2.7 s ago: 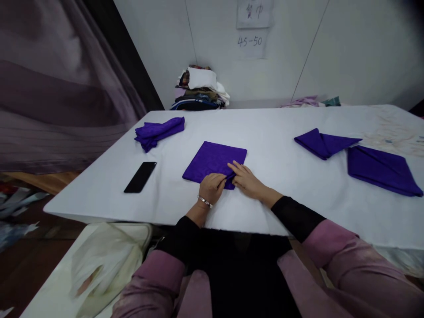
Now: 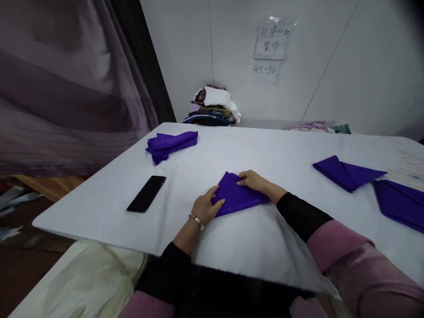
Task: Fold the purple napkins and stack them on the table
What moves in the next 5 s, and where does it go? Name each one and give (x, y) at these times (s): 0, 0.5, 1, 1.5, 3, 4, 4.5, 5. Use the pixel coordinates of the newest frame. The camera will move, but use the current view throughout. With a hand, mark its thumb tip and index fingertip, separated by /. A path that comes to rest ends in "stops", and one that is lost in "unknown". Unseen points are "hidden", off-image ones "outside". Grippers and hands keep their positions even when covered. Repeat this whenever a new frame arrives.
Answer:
left hand: (223, 199)/(219, 186) (215, 198)/(215, 188) (216, 197)/(217, 189) (234, 199)/(228, 185) (234, 198)/(228, 184) (233, 199)/(229, 184) (226, 201)/(221, 188) (198, 220)/(196, 212)
right hand: (238, 184)/(238, 184) (233, 182)/(231, 176) (234, 181)/(231, 171) (234, 180)/(235, 168) (266, 191)/(263, 179) (232, 201)/(230, 180) (227, 194)/(227, 179) (228, 194)/(227, 179)

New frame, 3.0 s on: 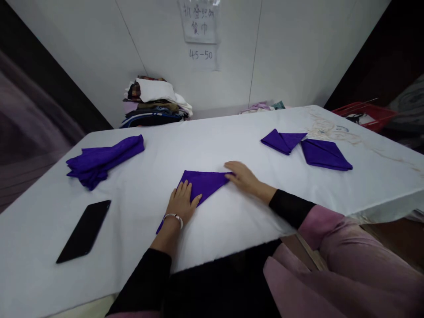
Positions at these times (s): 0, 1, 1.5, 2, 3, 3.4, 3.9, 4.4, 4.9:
purple napkin: (199, 186) (194, 190) (192, 193) (192, 195) (195, 201) (201, 199) (205, 208) (206, 200) (206, 198)
left hand: (199, 195)/(191, 184) (199, 196)/(192, 183) (191, 202)/(184, 191) (164, 233)/(160, 226) (184, 217)/(178, 206) (195, 224)/(184, 210) (191, 216)/(192, 207) (188, 214)/(184, 201) (184, 206)/(183, 196)
right hand: (225, 178)/(221, 168) (194, 200)/(190, 179) (190, 194)/(188, 179) (192, 194)/(188, 179) (191, 200)/(186, 187) (205, 251)/(190, 224) (216, 236)/(198, 235) (210, 192)/(210, 193) (211, 179)/(212, 177)

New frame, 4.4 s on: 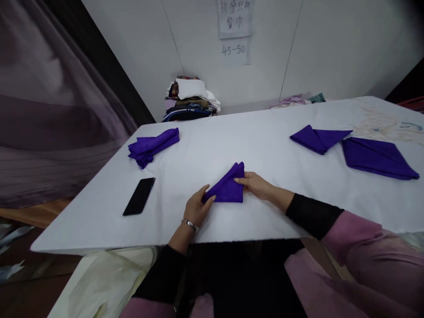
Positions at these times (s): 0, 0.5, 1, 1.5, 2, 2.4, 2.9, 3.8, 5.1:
purple napkin: (229, 187) (228, 186) (228, 186) (228, 186) (227, 186) (231, 184) (230, 177) (221, 189) (226, 186)
left hand: (213, 197)/(209, 185) (209, 189)/(208, 182) (208, 188)/(206, 181) (208, 188)/(204, 180) (209, 189)/(211, 184) (234, 188)/(230, 176) (228, 187)/(228, 179) (209, 198)/(203, 187) (226, 188)/(221, 177)
right hand: (233, 180)/(232, 182) (234, 169)/(236, 168) (235, 168)/(234, 164) (236, 168)/(234, 160) (236, 169)/(232, 165) (235, 168)/(231, 167) (210, 202)/(208, 180) (220, 185)/(223, 171) (222, 184)/(222, 172)

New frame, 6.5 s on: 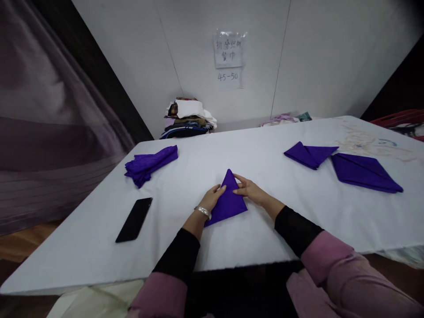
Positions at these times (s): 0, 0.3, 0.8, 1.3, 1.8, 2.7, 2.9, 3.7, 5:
purple napkin: (227, 201) (230, 195) (231, 195) (233, 195) (232, 195) (234, 196) stops
left hand: (227, 187)/(225, 186) (230, 182)/(228, 182) (232, 184)/(230, 183) (231, 184)/(230, 180) (231, 184)/(229, 176) (232, 186)/(230, 176) (233, 186)/(231, 179) (229, 196)/(227, 186) (246, 200)/(248, 191)
right hand: (234, 192)/(231, 175) (235, 179)/(235, 170) (230, 174)/(232, 176) (230, 173)/(230, 178) (230, 173)/(230, 174) (231, 175)/(227, 174) (232, 173)/(231, 173) (243, 177)/(239, 174) (243, 176)/(240, 177)

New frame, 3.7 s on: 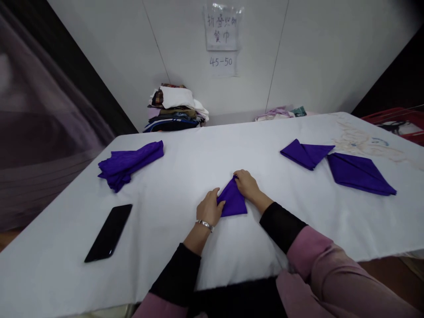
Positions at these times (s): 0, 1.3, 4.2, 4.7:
purple napkin: (231, 201) (229, 199) (220, 201) (224, 200)
left hand: (222, 201)/(220, 189) (240, 205)/(243, 194) (211, 188)/(203, 177) (225, 191)/(214, 180)
right hand: (237, 179)/(233, 175) (237, 177)/(234, 178) (215, 187)/(212, 179) (217, 184)/(215, 174)

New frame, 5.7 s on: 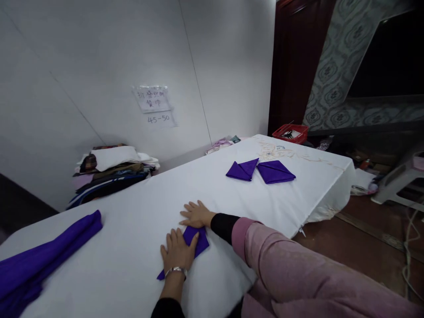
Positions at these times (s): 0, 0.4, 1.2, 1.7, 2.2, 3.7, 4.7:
purple napkin: (193, 241) (193, 238) (190, 245) (193, 247) (195, 251) (208, 255) (211, 247)
left hand: (195, 235)/(177, 231) (187, 234)/(177, 231) (169, 245)/(165, 240) (185, 257)/(181, 264) (196, 236)/(192, 245) (205, 233)/(204, 238) (209, 232)/(205, 221)
right hand: (179, 227)/(180, 215) (193, 204)/(195, 197) (205, 276)/(195, 250) (209, 271)/(198, 254) (214, 271)/(203, 260) (208, 232)/(206, 233) (206, 219)/(206, 223)

